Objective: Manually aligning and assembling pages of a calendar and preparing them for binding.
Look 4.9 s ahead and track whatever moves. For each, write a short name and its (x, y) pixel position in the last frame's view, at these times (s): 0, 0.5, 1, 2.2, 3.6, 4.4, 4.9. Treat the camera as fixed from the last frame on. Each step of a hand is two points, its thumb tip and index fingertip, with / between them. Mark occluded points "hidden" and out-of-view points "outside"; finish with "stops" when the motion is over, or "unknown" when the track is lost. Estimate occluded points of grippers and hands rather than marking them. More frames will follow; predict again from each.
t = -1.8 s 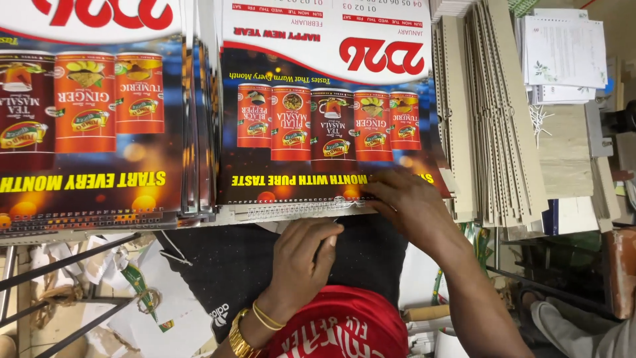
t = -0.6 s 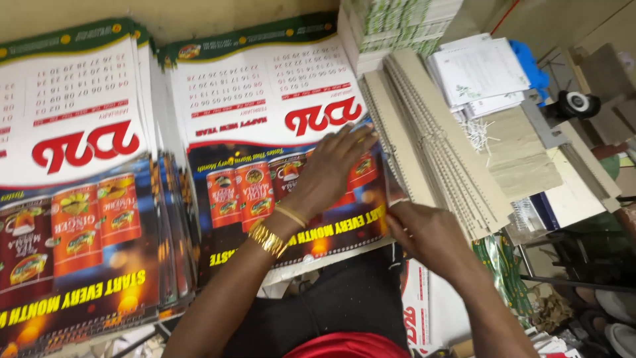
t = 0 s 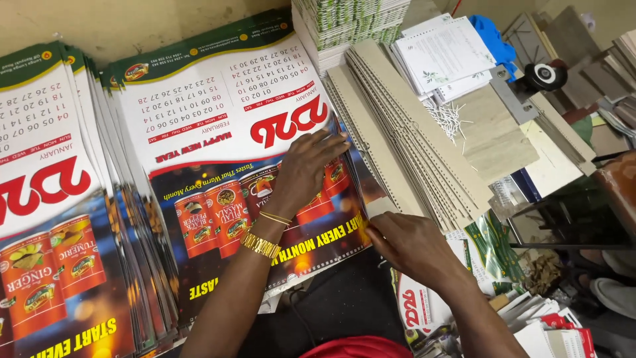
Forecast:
left hand: (327, 156)/(350, 147) (326, 159)/(348, 148) (331, 163)/(352, 150) (315, 151)/(309, 129) stops
right hand: (369, 233)/(375, 232) (368, 233)/(373, 231) (368, 239)/(368, 209) (330, 294)/(333, 265) (233, 339)/(232, 314) (242, 315)/(248, 314) (237, 325)/(234, 306)

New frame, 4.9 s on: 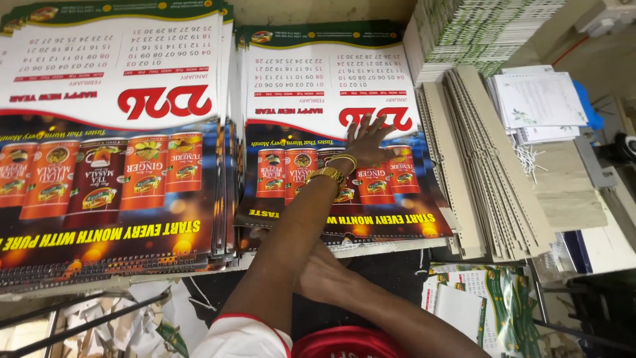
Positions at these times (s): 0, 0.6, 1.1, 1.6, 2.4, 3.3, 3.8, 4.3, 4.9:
left hand: (404, 151)/(394, 127) (390, 147)/(393, 125) (405, 157)/(436, 154) (409, 153)/(439, 154) (411, 147)/(424, 152) (378, 143)/(380, 124) stops
right hand: (281, 269)/(281, 253) (458, 211)/(440, 221) (436, 222)/(437, 225) (439, 217)/(439, 228) (445, 224)/(453, 195) (442, 245)/(429, 205) (439, 269)/(431, 240) (402, 249)/(404, 227) (369, 257)/(364, 233)

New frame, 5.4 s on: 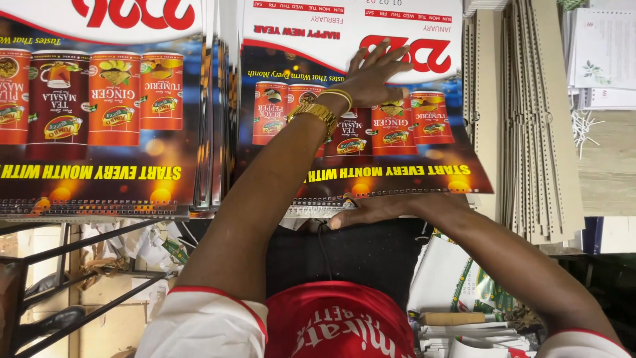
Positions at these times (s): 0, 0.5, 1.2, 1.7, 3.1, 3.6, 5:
2026 calendar page set with red spice tins: (351, 66) (350, 67) (352, 69) (353, 65) (336, 81) (338, 73) (345, 71)
2026 calendar sheet with yellow-green packets: hidden hidden hidden hidden (413, 179) (413, 179) (343, 192)
left hand: (405, 95)/(413, 67) (405, 96)/(413, 68) (403, 99)/(412, 70) (403, 101)/(413, 67) (299, 208)/(308, 202) (303, 204)/(302, 194) (316, 210)/(317, 194)
right hand: (334, 222)/(339, 210) (307, 220)/(299, 186) (256, 238)/(248, 230) (272, 220)/(278, 215) (326, 210)/(331, 186) (330, 201)/(330, 185) (362, 204)/(363, 191)

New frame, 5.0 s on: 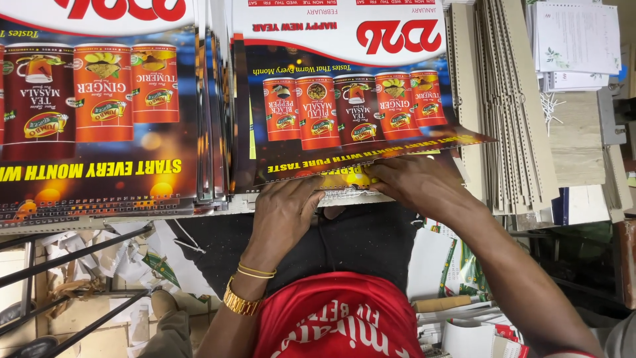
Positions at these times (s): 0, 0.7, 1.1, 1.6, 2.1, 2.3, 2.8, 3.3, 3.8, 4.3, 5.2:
2026 calendar page set with red spice tins: (346, 58) (344, 60) (341, 56) (345, 54) (358, 58) (357, 67) (373, 57) (372, 71) (365, 66) (369, 69) (375, 72)
2026 calendar sheet with yellow-green packets: (348, 176) (348, 175) (351, 171) (405, 155) (395, 177) (385, 191) (382, 120) (417, 143) (572, 271) (535, 304) (494, 303)
left hand: (324, 196)/(323, 180) (324, 195)/(324, 181) (322, 193)/(323, 180) (314, 179)/(322, 168) (350, 197)/(356, 190) (374, 215)/(377, 204) (326, 168)/(355, 153) (336, 182)/(334, 173) (341, 209)/(357, 185) (332, 211)/(348, 186) (326, 198)/(340, 180)
right hand: (369, 185)/(367, 174) (367, 188)/(366, 177) (370, 181)/(367, 173) (380, 167)/(380, 163) (412, 179)/(397, 167) (414, 174)/(402, 176) (418, 175)/(408, 174) (523, 213)/(518, 190) outside (480, 340)/(483, 343) (489, 324)/(491, 321)

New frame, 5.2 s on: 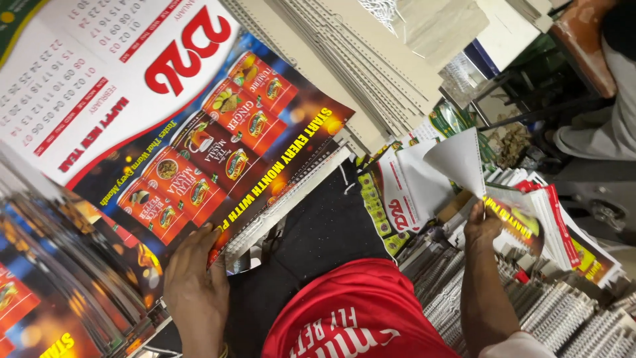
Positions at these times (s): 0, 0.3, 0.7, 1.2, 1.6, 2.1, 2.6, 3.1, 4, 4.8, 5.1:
2026 calendar page set with red spice tins: (159, 117) (153, 116) (151, 119) (136, 126) (123, 127) (136, 144) (125, 137) (122, 134) (104, 121) (98, 115) (103, 113)
2026 calendar sheet with yellow-green packets: (482, 184) (444, 186) (410, 177) stops
left hand: (215, 258)/(216, 231) (209, 260)/(208, 237) (194, 269)/(192, 244) (178, 285)/(177, 256) (167, 314)/(173, 311) (122, 329)/(64, 323) (134, 301)/(94, 296) (116, 299)/(96, 289) (116, 279)/(87, 276) (65, 295)/(34, 283) (66, 288)/(35, 282)
right hand: (486, 208)/(487, 203) (431, 216)/(428, 218) (375, 188)/(371, 185) (279, 197)/(267, 184) (272, 155)/(266, 154) (286, 191)/(277, 190) (270, 202)/(263, 194) (264, 198)/(255, 194) (299, 111)/(295, 104) (280, 122)/(285, 96) (301, 111)/(288, 88)

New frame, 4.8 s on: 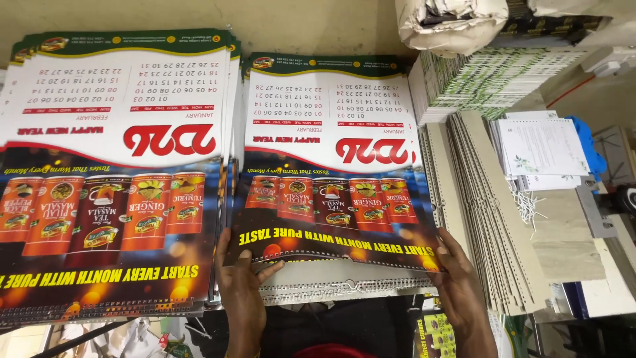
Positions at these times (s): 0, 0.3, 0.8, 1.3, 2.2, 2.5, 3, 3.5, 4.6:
2026 calendar page set with red spice tins: (331, 164) (331, 163) (335, 168) (328, 167) (102, 179) (115, 170) stops
left hand: (247, 254)/(228, 229) (256, 252)/(229, 229) (263, 265)/(244, 232) (200, 305)/(177, 276) (53, 327)/(3, 331) (59, 316)/(25, 318) (45, 332)/(5, 334) (305, 293)/(303, 265) (266, 278)/(272, 262)
right hand: (437, 249)/(439, 230) (444, 247)/(440, 224) (425, 221)/(421, 203) (411, 255)/(411, 233) (185, 249)/(206, 217) (201, 236)/(215, 210) (249, 237)/(242, 217) (346, 281)/(342, 264) (333, 276)/(336, 272)

